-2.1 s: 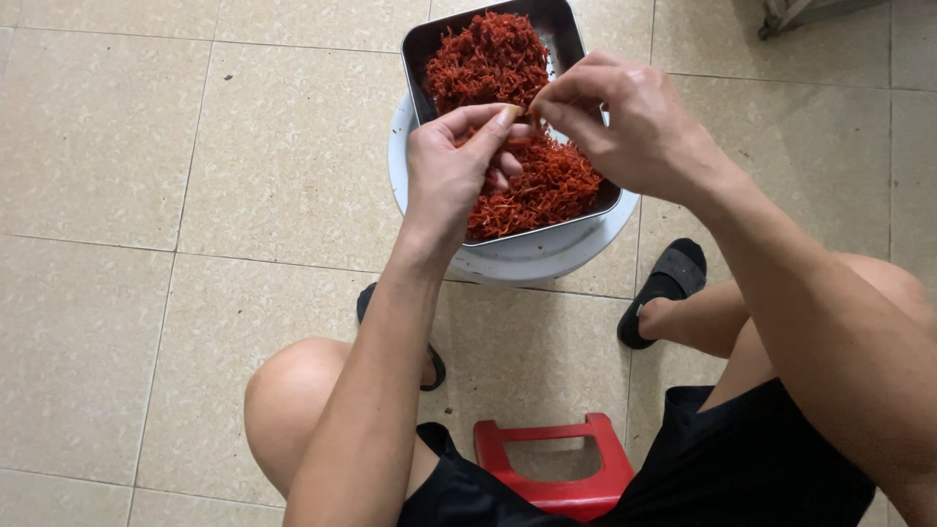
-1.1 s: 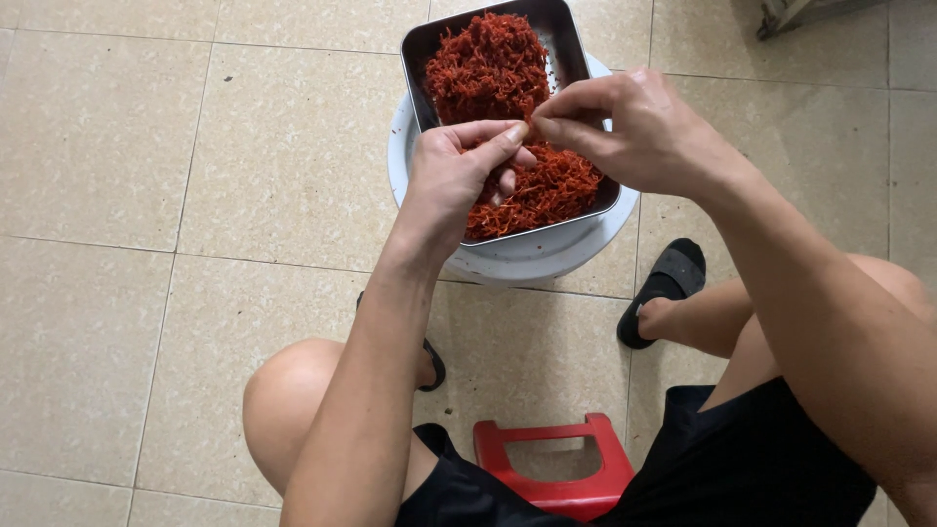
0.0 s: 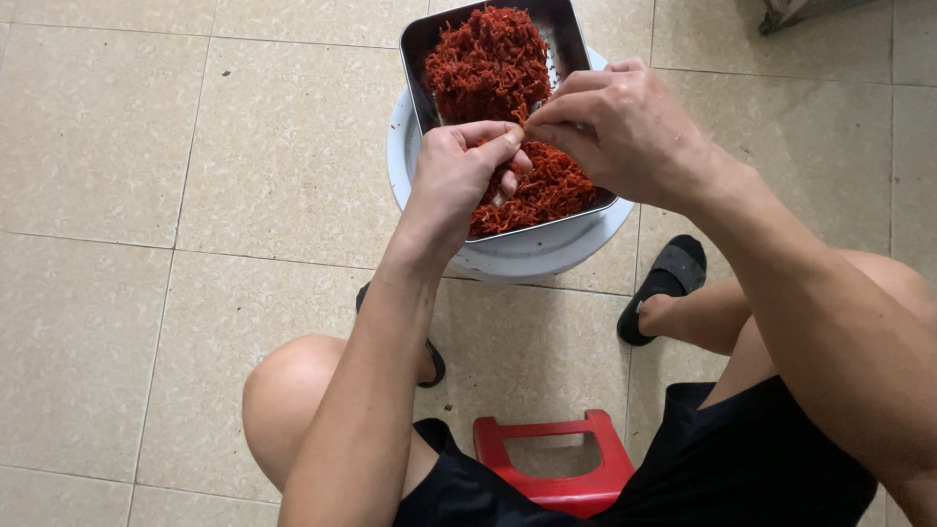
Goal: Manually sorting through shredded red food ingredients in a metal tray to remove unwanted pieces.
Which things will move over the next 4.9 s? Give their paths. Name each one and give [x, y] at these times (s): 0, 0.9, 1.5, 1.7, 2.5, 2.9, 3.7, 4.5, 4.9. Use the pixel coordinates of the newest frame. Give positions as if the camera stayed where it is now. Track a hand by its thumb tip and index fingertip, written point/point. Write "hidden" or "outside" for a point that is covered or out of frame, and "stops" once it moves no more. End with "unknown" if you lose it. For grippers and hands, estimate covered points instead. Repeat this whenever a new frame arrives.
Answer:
small clump of red shreds: [523, 129] [521, 102] [529, 116] [511, 116] hidden hidden hidden hidden hidden
left hand: [515, 137]/[529, 133] [520, 116]/[525, 105] [524, 129]/[529, 122] [509, 133]/[518, 123] [478, 169]/[483, 171] [471, 173]/[477, 166] [479, 188]/[484, 190] [489, 162]/[487, 144] [486, 152]/[490, 145]
right hand: [541, 130]/[533, 130] [551, 108]/[546, 104] [549, 108]/[546, 106] [553, 110]/[549, 108] [551, 159]/[539, 158] [517, 142]/[520, 139] [517, 135]/[528, 129] [536, 144]/[551, 138] [551, 146]/[550, 136]

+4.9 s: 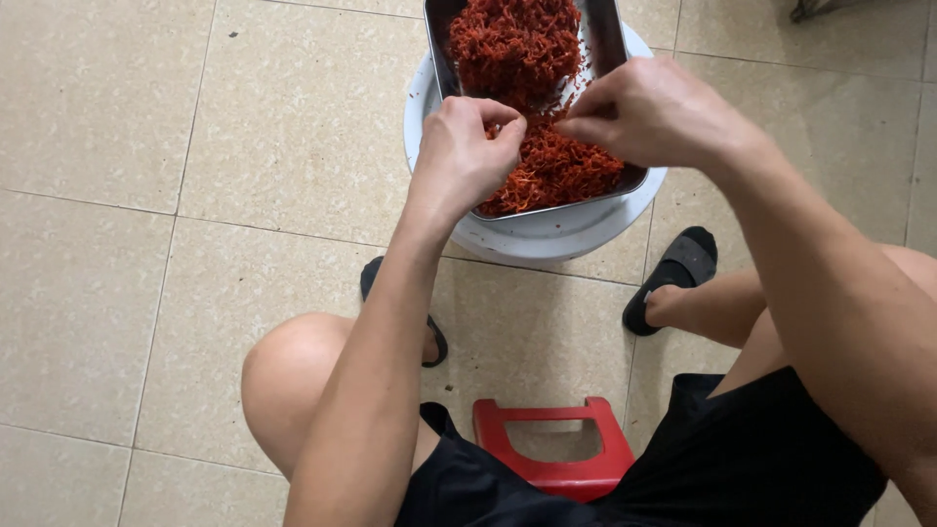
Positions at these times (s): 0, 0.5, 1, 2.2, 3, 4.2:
small clump of red shreds: hidden [505, 138] [558, 104] [539, 78] [553, 79] [564, 76]
left hand: [512, 131]/[515, 125] [485, 50]/[530, 73] [552, 100]/[563, 112] [512, 98]/[522, 89] [552, 94]/[542, 74] [557, 96]/[552, 65]
right hand: [578, 129]/[576, 119] [552, 111]/[550, 106] [572, 79]/[574, 76] [588, 82]/[576, 76] [579, 91]/[575, 91] [589, 96]/[582, 94]

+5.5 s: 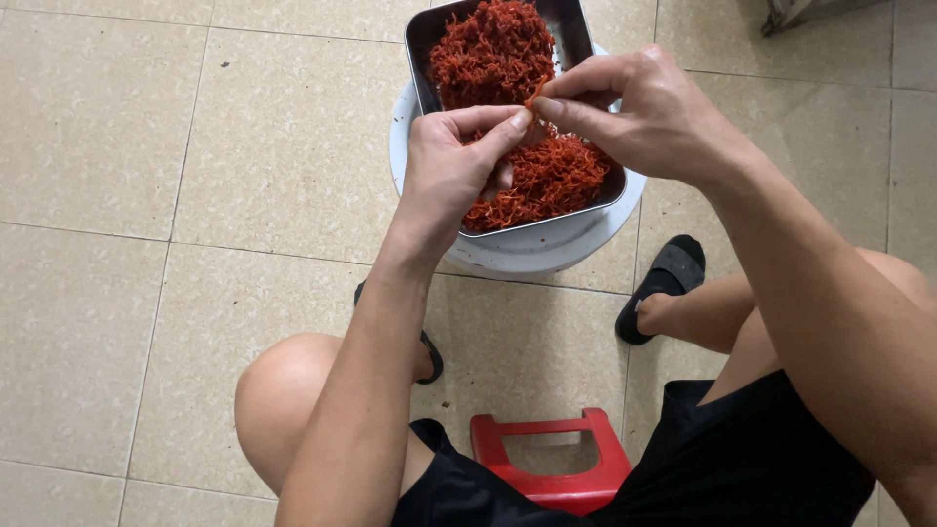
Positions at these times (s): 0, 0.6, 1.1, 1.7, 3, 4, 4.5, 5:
small clump of red shreds: [531, 107] [537, 109] [530, 109] [529, 114] [529, 102] [533, 95] [501, 96] hidden
left hand: [526, 124]/[531, 117] [526, 125]/[532, 110] [522, 124]/[529, 109] [524, 125]/[531, 117] [520, 105]/[519, 89] [527, 108]/[534, 90] [488, 99]/[493, 82] [506, 146]/[512, 148]
right hand: [544, 117]/[539, 107] [556, 127]/[542, 117] [551, 112]/[545, 103] [545, 120]/[536, 105] [550, 116]/[538, 104] [544, 101]/[544, 102] [569, 76]/[564, 86] [567, 120]/[571, 115]

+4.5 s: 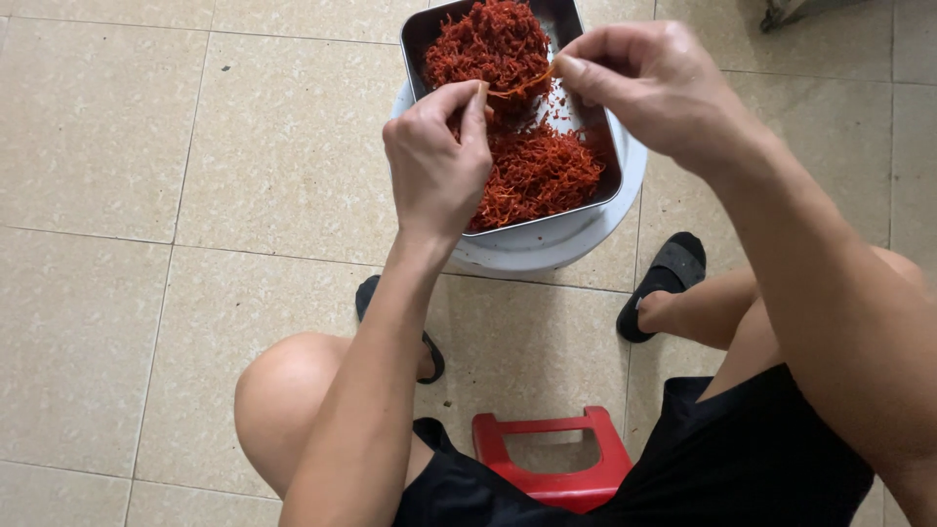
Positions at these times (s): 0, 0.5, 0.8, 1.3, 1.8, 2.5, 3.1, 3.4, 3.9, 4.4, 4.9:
small clump of red shreds: hidden hidden hidden [498, 137] [520, 95] [532, 91] [529, 101] [518, 113] [524, 104] stops
left hand: [482, 99]/[487, 82] [501, 146]/[507, 148] [503, 131]/[508, 133] [479, 74]/[480, 32] [506, 104]/[515, 96] [517, 115]/[527, 99] [518, 117]/[523, 106] [508, 124]/[517, 114] [511, 116]/[516, 107] [520, 120]/[519, 110] [507, 119]/[510, 108]
right hand: [562, 76]/[557, 85] [562, 120]/[566, 115] [560, 131]/[550, 121] [513, 130]/[511, 117] [551, 90]/[558, 96] [556, 94]/[548, 103] [544, 106]/[542, 103] [574, 71]/[569, 66] [564, 110]/[543, 118] [544, 112]/[538, 104] [554, 115]/[540, 109]

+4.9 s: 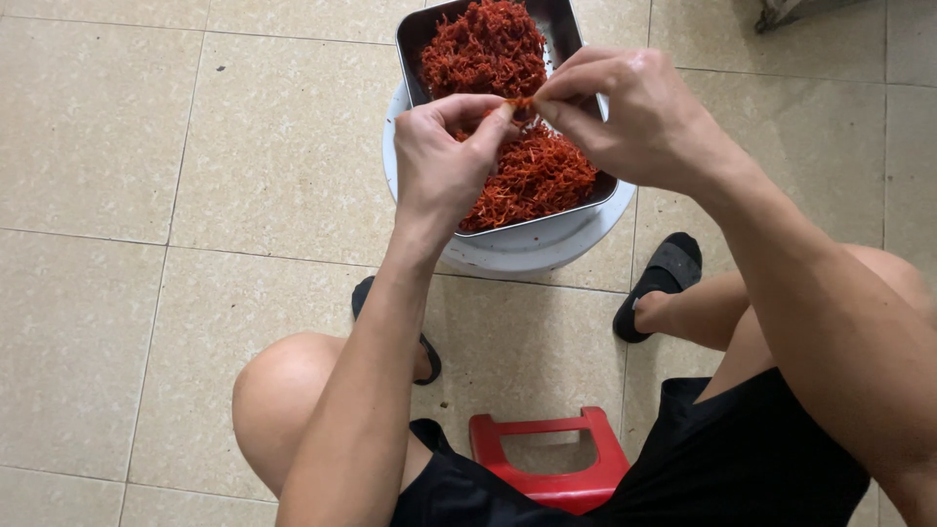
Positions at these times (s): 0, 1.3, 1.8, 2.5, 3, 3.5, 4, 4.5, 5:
small clump of red shreds: [523, 105] [494, 122] [511, 125] [507, 143] [508, 123] [517, 129] [538, 123] [528, 120] [524, 122]
left hand: [504, 117]/[508, 106] [495, 128]/[498, 116] [510, 137]/[518, 127] [494, 120]/[525, 105] [496, 136]/[503, 93] [517, 136]/[509, 72] [537, 140]/[541, 129] [523, 140]/[529, 133] [524, 138]/[533, 133]
right hand: [552, 113]/[537, 107] [561, 95]/[555, 94] [561, 101]/[555, 97] [528, 140]/[534, 150] [560, 101]/[558, 100] [560, 86]/[564, 91] [543, 105]/[551, 106] [550, 91]/[555, 94] [533, 129]/[533, 118]

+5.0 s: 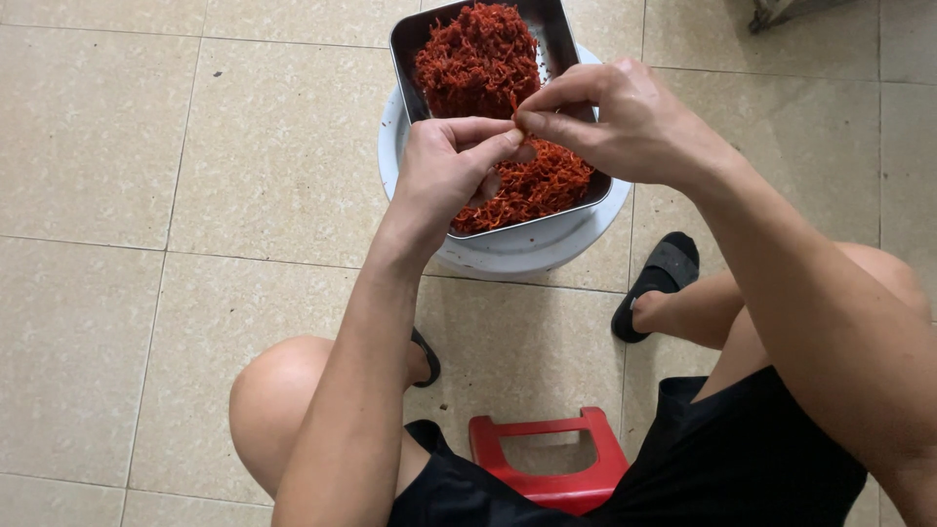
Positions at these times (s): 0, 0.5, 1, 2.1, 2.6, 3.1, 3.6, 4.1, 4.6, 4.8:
small clump of red shreds: [517, 123] [519, 123] [520, 127] [481, 145] [499, 137] [509, 115] [514, 111] [508, 105] [510, 104] [516, 106]
left hand: [518, 139]/[527, 134] [515, 136]/[523, 144] [507, 138]/[518, 124] [463, 95]/[490, 91] [492, 101]/[516, 98] [509, 124]/[508, 96] [512, 123]/[509, 83] [500, 114]/[499, 85] [506, 115]/[504, 89] [508, 118]/[507, 92]
right hand: [526, 130]/[526, 119] [532, 126]/[528, 121] [543, 133]/[535, 127] [516, 138]/[512, 122] [531, 104]/[536, 104] [540, 104]/[538, 104] [540, 85]/[549, 101] [528, 101]/[528, 97] [531, 114]/[517, 107] [539, 107]/[523, 103]

